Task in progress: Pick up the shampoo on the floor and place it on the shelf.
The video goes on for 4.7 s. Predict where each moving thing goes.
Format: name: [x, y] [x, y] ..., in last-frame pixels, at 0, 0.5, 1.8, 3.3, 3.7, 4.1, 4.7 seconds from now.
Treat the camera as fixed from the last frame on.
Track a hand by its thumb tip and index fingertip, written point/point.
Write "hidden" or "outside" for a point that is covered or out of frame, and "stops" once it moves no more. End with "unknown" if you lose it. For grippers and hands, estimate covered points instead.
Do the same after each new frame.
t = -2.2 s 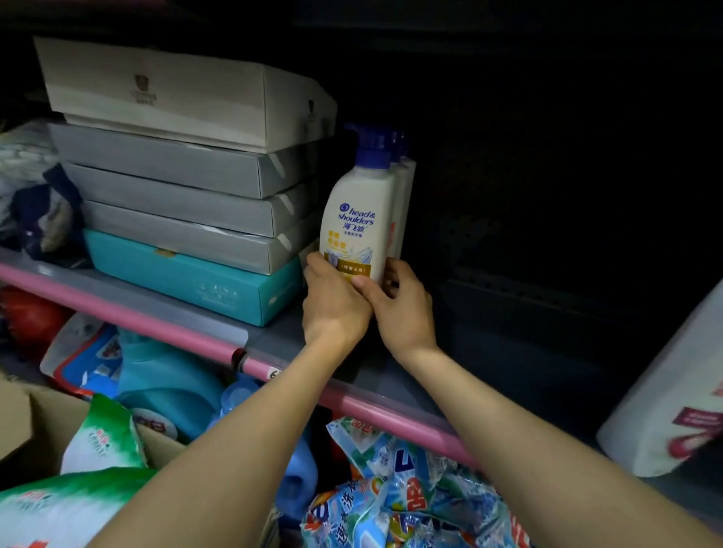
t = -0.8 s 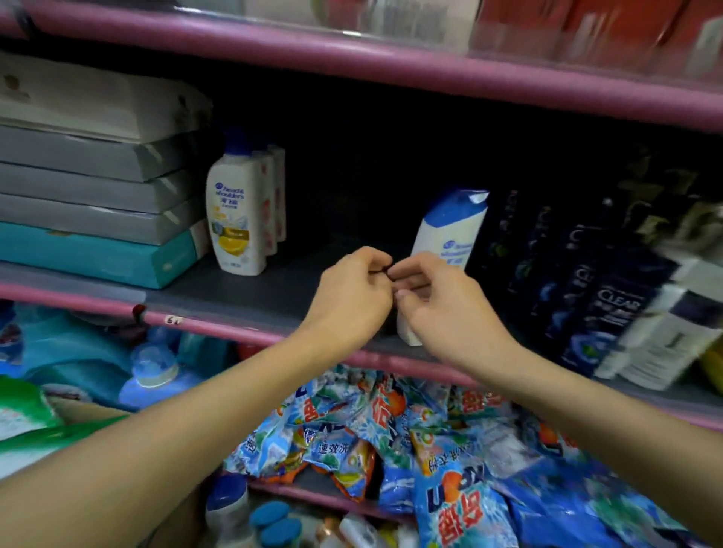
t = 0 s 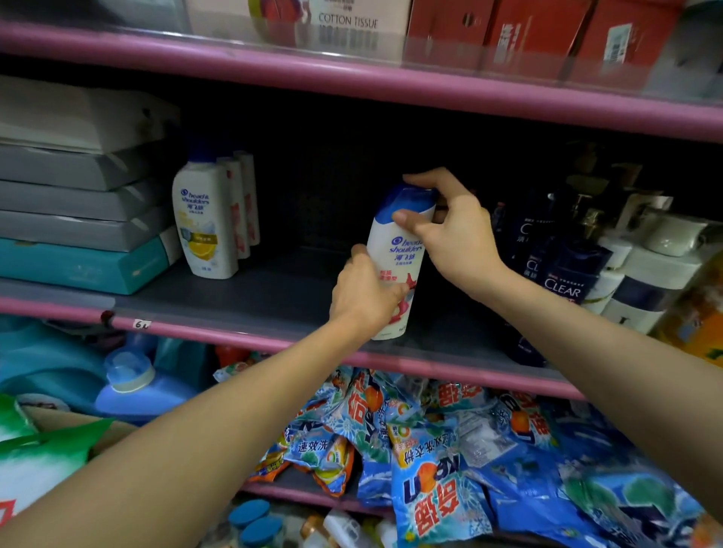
Head & Shoulders bottle with blue cap and pink label: [398, 262] [372, 256] [173, 215] [150, 226] stops
Head & Shoulders bottle with blue cap and pink label: [207, 515] [207, 515] [207, 515] [205, 510] [223, 502] [214, 517] [161, 441]
teal L'Oreal shampoo bottle: [262, 533] [262, 533] [262, 533] [255, 535] [268, 534] [275, 522] [348, 380]
left hand: [408, 283]/[377, 262] [375, 307]/[340, 271] [209, 257]/[158, 234] [194, 504]/[184, 490] [208, 509]/[206, 473] [200, 524]/[201, 488] [165, 412]/[139, 380]
right hand: [396, 215]/[405, 177] [361, 276]/[379, 257] [141, 160]/[175, 137] [240, 517]/[251, 497] [250, 541]/[259, 504] [257, 525]/[260, 495] [394, 364]/[395, 376]

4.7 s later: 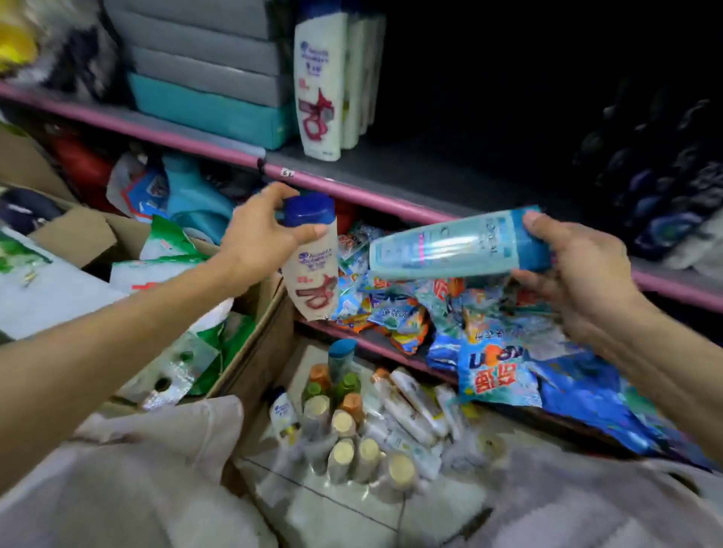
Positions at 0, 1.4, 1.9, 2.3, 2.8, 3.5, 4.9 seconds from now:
Head & Shoulders bottle with blue cap and pink label: [311, 258] [445, 271] [419, 158] [314, 30] [304, 75] [308, 76] [304, 90]
teal L'Oreal shampoo bottle: [458, 245] [521, 197] [521, 197] [521, 197] [521, 197] [521, 197] [510, 181]
left hand: [326, 228]/[306, 202] [488, 122]/[507, 136] [402, 241]/[368, 170] [343, 122]/[292, 106] [331, 141]/[290, 122] [324, 139]/[291, 130] [510, 206]/[518, 166]
right hand: [528, 214]/[525, 225] [404, 289]/[416, 258] [381, 173]/[393, 144] [285, 72]/[302, 38] [287, 92]/[312, 69] [304, 120]/[328, 108] [522, 196]/[559, 170]

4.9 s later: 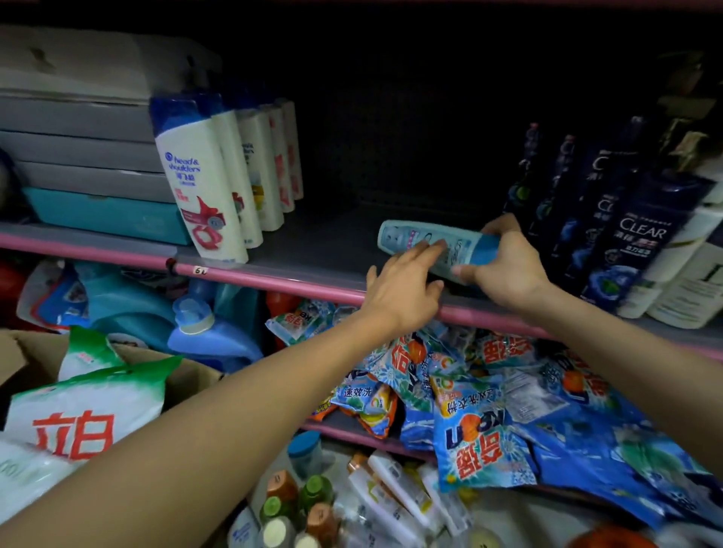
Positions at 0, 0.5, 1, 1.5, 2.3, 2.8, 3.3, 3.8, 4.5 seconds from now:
teal L'Oreal shampoo bottle: [438, 246] [355, 203] [312, 195] [412, 183] [472, 247] stops
small white Pantene bottle with yellow label: hidden hidden hidden hidden hidden hidden outside outside [265, 368]
large white Pantene bottle with teal label: outside outside outside outside outside outside outside outside [458, 305]
left hand: [440, 278]/[440, 234] [359, 259]/[319, 223] [318, 251]/[280, 229] [370, 277]/[331, 237] [491, 276]/[465, 257] [364, 430]/[375, 424] outside outside [277, 271]/[274, 265]
right hand: [451, 264]/[483, 232] [333, 172]/[335, 135] [284, 226]/[293, 205] [340, 248]/[358, 220] [489, 232]/[472, 239] [383, 411]/[379, 397] outside outside/[388, 547] [542, 289]/[538, 290]

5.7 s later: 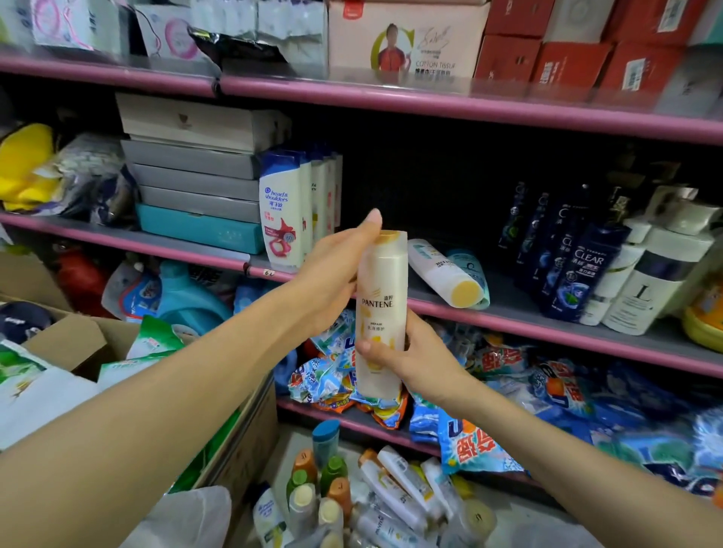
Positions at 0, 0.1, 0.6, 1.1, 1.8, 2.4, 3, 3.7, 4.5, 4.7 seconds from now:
small white Pantene bottle with yellow label: [382, 316] [382, 318] [377, 281] [339, 211] [310, 217] [311, 216] [311, 217] [318, 224] stops
left hand: [388, 219]/[394, 237] [385, 228]/[396, 237] [391, 327]/[367, 292] [354, 261]/[329, 230] [334, 262]/[310, 255] [321, 256]/[308, 257] [321, 259]/[308, 256] [311, 367]/[310, 363] [314, 522]/[316, 479] [311, 526]/[312, 483]
right hand: [356, 341]/[362, 307] [356, 342]/[365, 307] [361, 302]/[363, 284] [336, 224]/[351, 209] [312, 230]/[320, 217] [318, 254]/[323, 246] [316, 256]/[320, 247] [336, 335]/[331, 322] [326, 519]/[314, 491] [322, 518]/[316, 489]

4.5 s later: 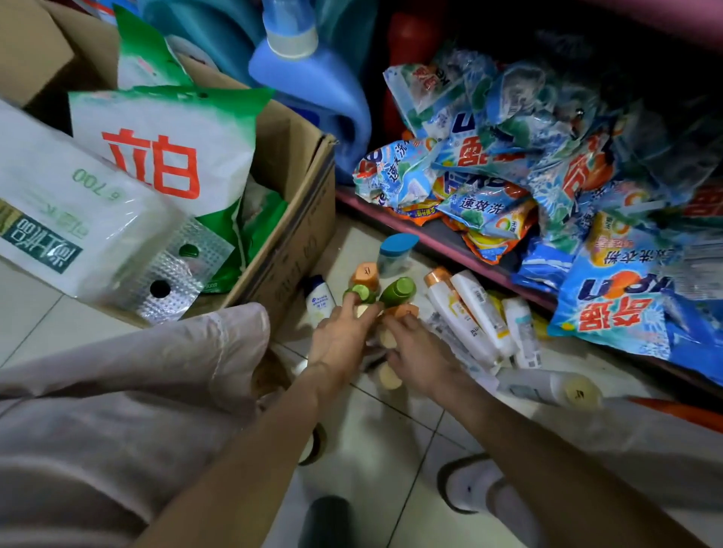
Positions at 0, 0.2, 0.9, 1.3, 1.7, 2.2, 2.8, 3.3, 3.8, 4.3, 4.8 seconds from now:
small white Pantene bottle with teal label: [364, 314] [364, 314] [406, 301] [500, 204] [493, 168] hidden hidden hidden hidden hidden hidden
small white Pantene bottle with yellow label: [387, 338] [385, 338] [525, 308] outside outside outside stops
left hand: [374, 346]/[381, 303] [369, 346]/[375, 304] [412, 287]/[419, 247] [556, 21]/outside [505, 11]/outside unknown
right hand: [389, 348]/[377, 315] [384, 344]/[379, 312] [597, 310]/[613, 255] unknown

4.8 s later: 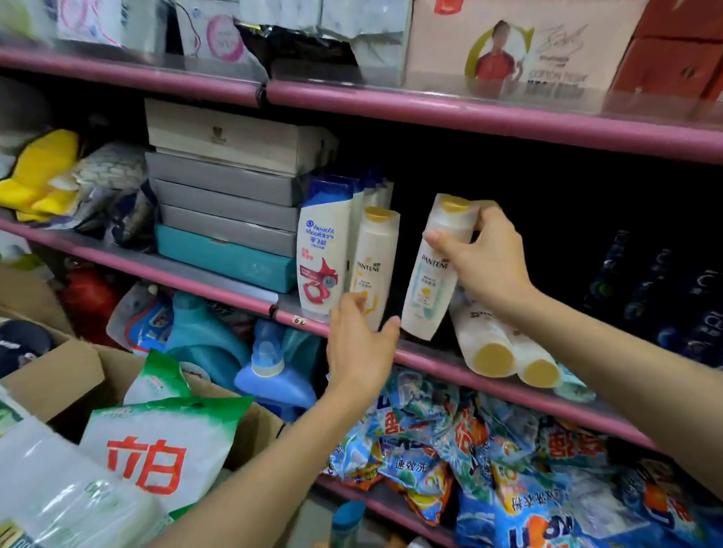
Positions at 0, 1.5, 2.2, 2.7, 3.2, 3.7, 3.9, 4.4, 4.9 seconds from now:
large white Pantene bottle with teal label: [480, 333] [480, 333] [480, 333] [480, 333] [501, 324] [495, 311] [489, 305] [522, 320] [547, 346]
small white Pantene bottle with teal label: [437, 267] [402, 249] [397, 247] [395, 256] stops
small white Pantene bottle with yellow label: [531, 357] [531, 357] [531, 357] [531, 357] [527, 329] [524, 322] [520, 321] [549, 329] [585, 356]
left hand: [395, 314]/[365, 292] [384, 313]/[352, 295] [384, 311]/[352, 294] [377, 315]/[347, 298] [523, 392]/[530, 333] [511, 367]/[521, 344] [511, 332]/[500, 326] [547, 357]/[502, 316] [573, 376]/[570, 307]
right hand: [426, 228]/[449, 211] [377, 300]/[384, 288] [376, 303]/[375, 288] [405, 313]/[411, 284] [537, 368]/[538, 349] [506, 373]/[508, 348] [508, 354]/[509, 362] [566, 324]/[567, 322] [683, 358]/[613, 327]

